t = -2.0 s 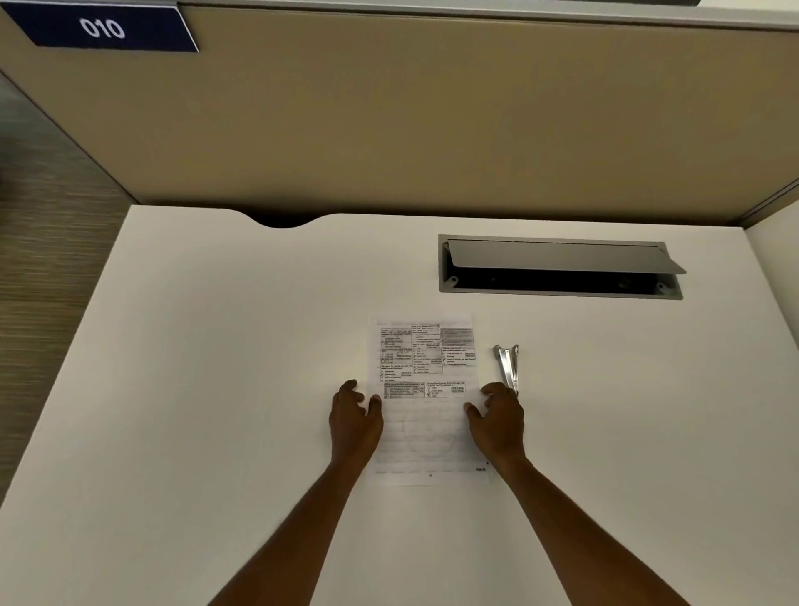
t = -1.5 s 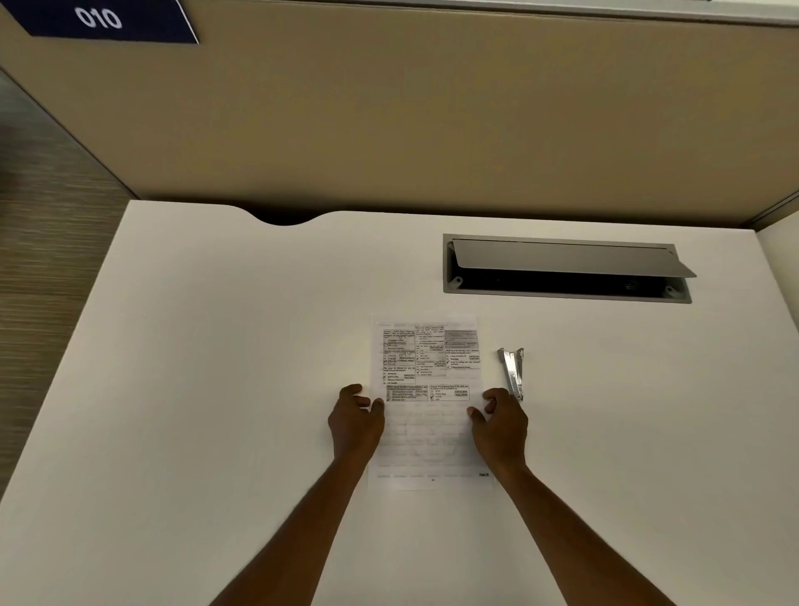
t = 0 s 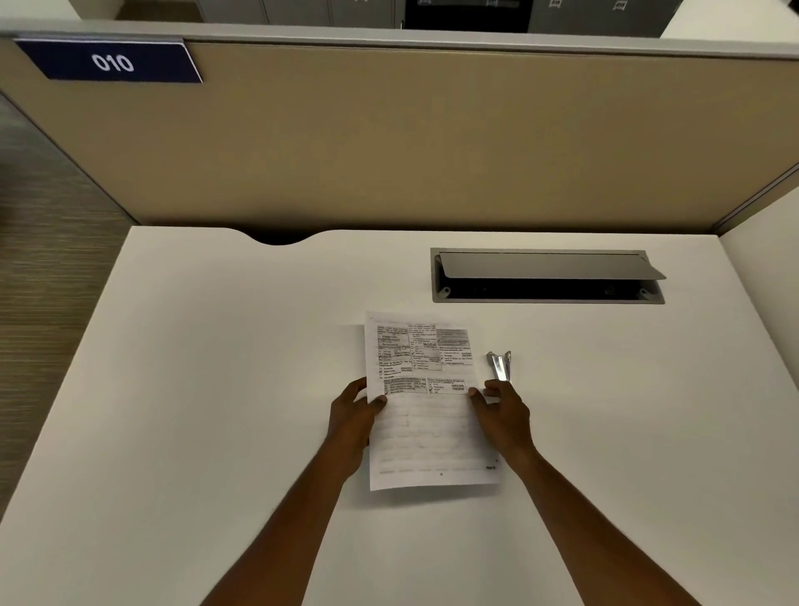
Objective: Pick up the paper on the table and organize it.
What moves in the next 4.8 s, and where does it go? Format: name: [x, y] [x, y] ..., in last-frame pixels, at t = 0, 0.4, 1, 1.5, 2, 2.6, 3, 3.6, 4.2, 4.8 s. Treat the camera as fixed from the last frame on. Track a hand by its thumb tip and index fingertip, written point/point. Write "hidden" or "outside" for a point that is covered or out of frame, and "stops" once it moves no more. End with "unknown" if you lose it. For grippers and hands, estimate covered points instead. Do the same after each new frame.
stack of printed paper sheets: [428, 400] [423, 409] [432, 393] [442, 412] [444, 433] [450, 447] [450, 469] [458, 481] [402, 460] [440, 471]
left hand: [386, 402]/[381, 380] [379, 406]/[373, 386] [378, 374]/[373, 349] [377, 386]/[381, 365] [368, 393]/[377, 369] [348, 359]/[354, 346] [328, 326]/[340, 325] [325, 350]/[336, 329] [367, 394]/[376, 382] [527, 524]/[478, 413]
right hand: [470, 390]/[483, 386] [458, 393]/[458, 377] [478, 375]/[477, 355] [491, 384]/[491, 364] [498, 401]/[497, 377] [506, 414]/[502, 388] [515, 441]/[508, 407] [518, 444]/[511, 411] [484, 452]/[517, 372] [501, 451]/[484, 366]

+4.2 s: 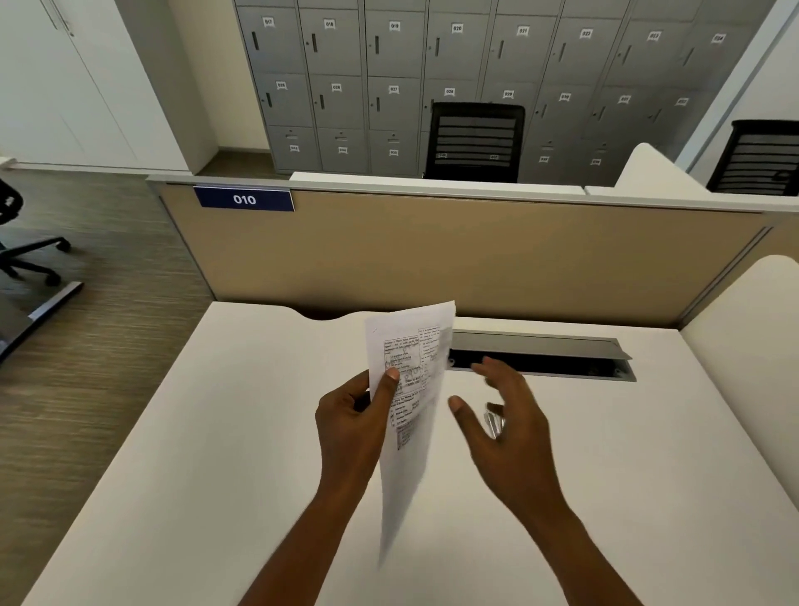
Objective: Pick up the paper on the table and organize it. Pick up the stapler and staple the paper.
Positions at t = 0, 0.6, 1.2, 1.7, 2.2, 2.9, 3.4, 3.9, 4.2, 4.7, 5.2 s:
stack of printed paper sheets: [409, 412] [427, 405] [449, 425] [439, 413] [428, 400] [426, 410] [411, 454] [411, 470] [411, 466] [408, 462] [402, 459]
left hand: [392, 373]/[397, 367] [477, 437]/[450, 372] [389, 377]/[385, 354] [379, 394]/[380, 376] [373, 388]/[376, 372] [380, 417]/[379, 397] [380, 436]/[380, 422] [375, 448]/[373, 439] [381, 447]/[375, 430] [444, 455]/[431, 424] [453, 466]/[443, 429]
right hand: [455, 400]/[476, 363] [460, 385]/[455, 351] [513, 374]/[489, 355] [510, 356]/[491, 352] [492, 370]/[481, 364] [468, 421]/[466, 415] [455, 472]/[455, 473] [452, 485]/[457, 490] [451, 484]/[458, 491] [475, 444]/[482, 447] [491, 433]/[503, 437]

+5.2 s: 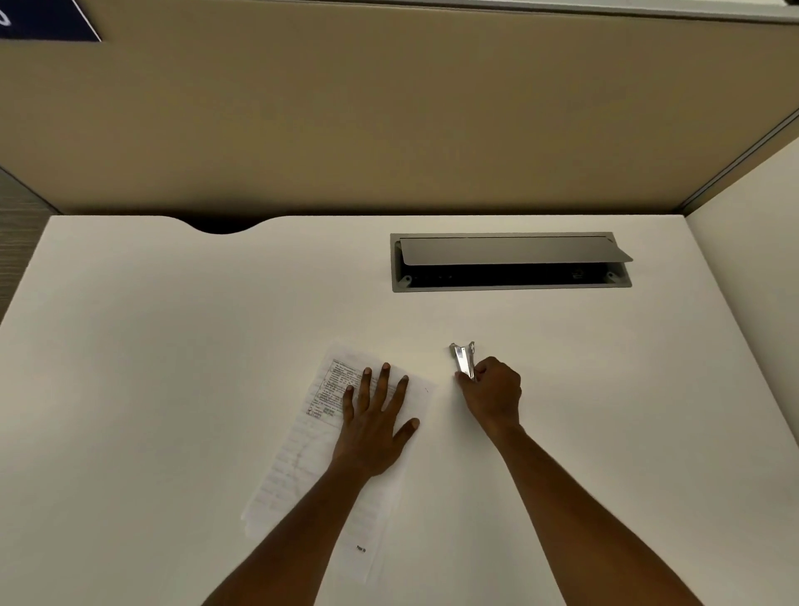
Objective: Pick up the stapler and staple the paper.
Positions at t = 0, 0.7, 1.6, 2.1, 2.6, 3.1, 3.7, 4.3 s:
small silver stapler: [464, 361] [458, 383] [445, 392] [447, 399] [443, 399] [428, 398] [425, 398] [431, 398]
left hand: [413, 418]/[399, 372] [414, 420]/[400, 375] [425, 431]/[398, 375] [413, 433]/[388, 375] [410, 419]/[400, 376] stops
right hand: [459, 374]/[474, 376] [476, 396]/[455, 377] [443, 386]/[446, 369] [444, 390]/[448, 374] [433, 403]/[433, 384] [444, 407]/[429, 394] [435, 397]/[422, 392] [429, 399]/[421, 386]

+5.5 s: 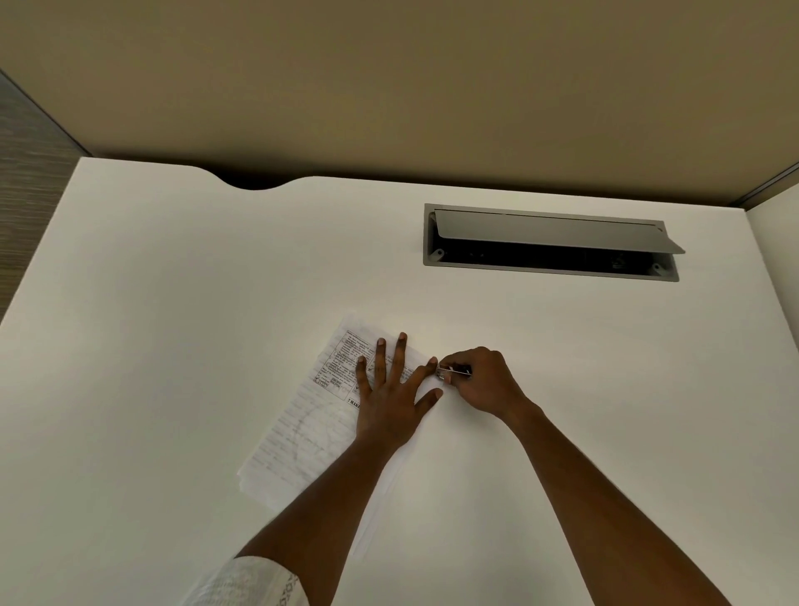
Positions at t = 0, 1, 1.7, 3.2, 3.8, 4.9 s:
right hand: [445, 373]/[440, 364] [458, 376]/[445, 368] [457, 378]/[440, 366] [456, 376]/[440, 370] [450, 384]/[436, 382] [449, 379]/[442, 365]

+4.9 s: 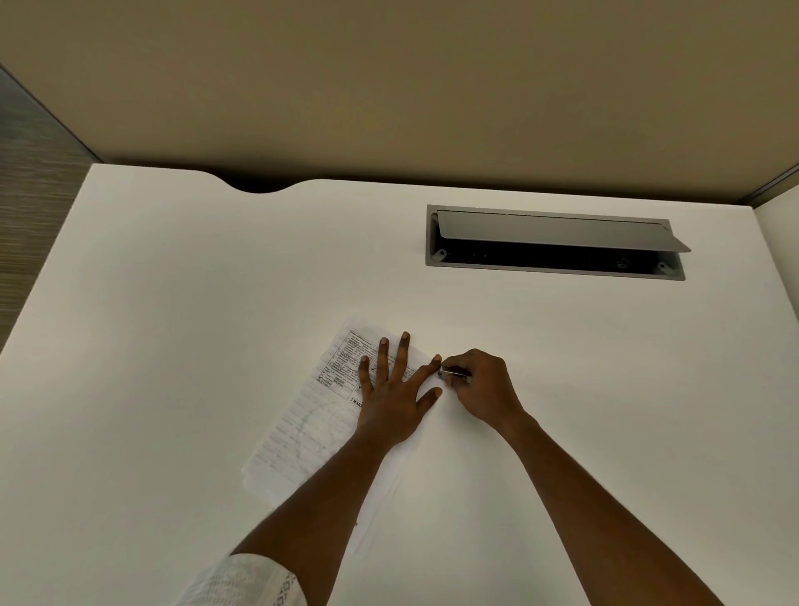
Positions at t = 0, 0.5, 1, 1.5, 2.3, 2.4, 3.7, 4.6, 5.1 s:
small silver stapler: [454, 374] [454, 371] [460, 370] [454, 376] [463, 346] [462, 348] [447, 379] stops
right hand: [451, 378]/[445, 364] [445, 372]/[449, 363] [459, 371]/[452, 361] [454, 377]/[444, 365] [453, 340]/[454, 334] [452, 346]/[451, 340] [451, 382]/[439, 379] [453, 376]/[439, 370] [462, 382]/[448, 382]

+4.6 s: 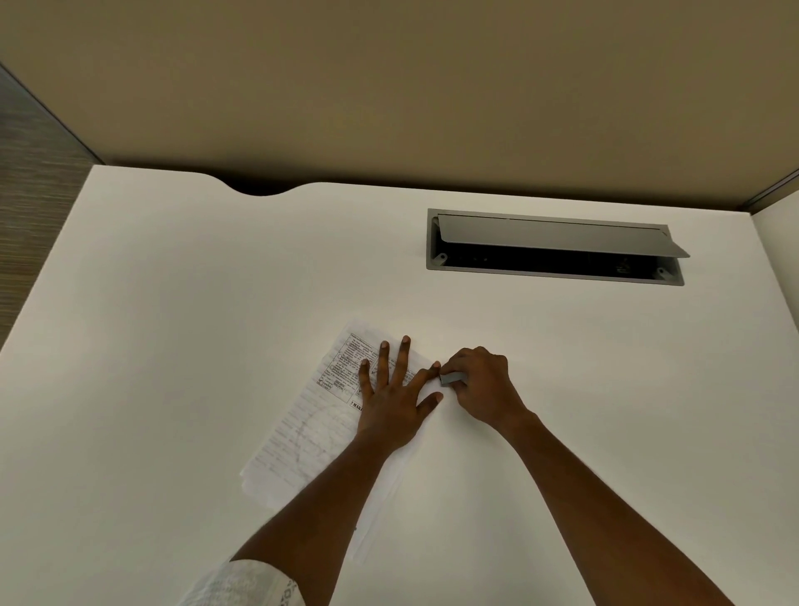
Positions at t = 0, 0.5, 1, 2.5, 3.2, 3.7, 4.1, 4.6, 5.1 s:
small silver stapler: [453, 377] [451, 382] [462, 376] [462, 371] [452, 379] [455, 371] [458, 370] [454, 375] [459, 356]
right hand: [453, 380]/[440, 374] [462, 386]/[448, 386] [469, 379]/[457, 377] [466, 375]/[456, 370] [455, 377]/[442, 371] [449, 371]/[442, 367] [457, 370]/[447, 367] [453, 373]/[443, 371] [447, 353]/[446, 350]

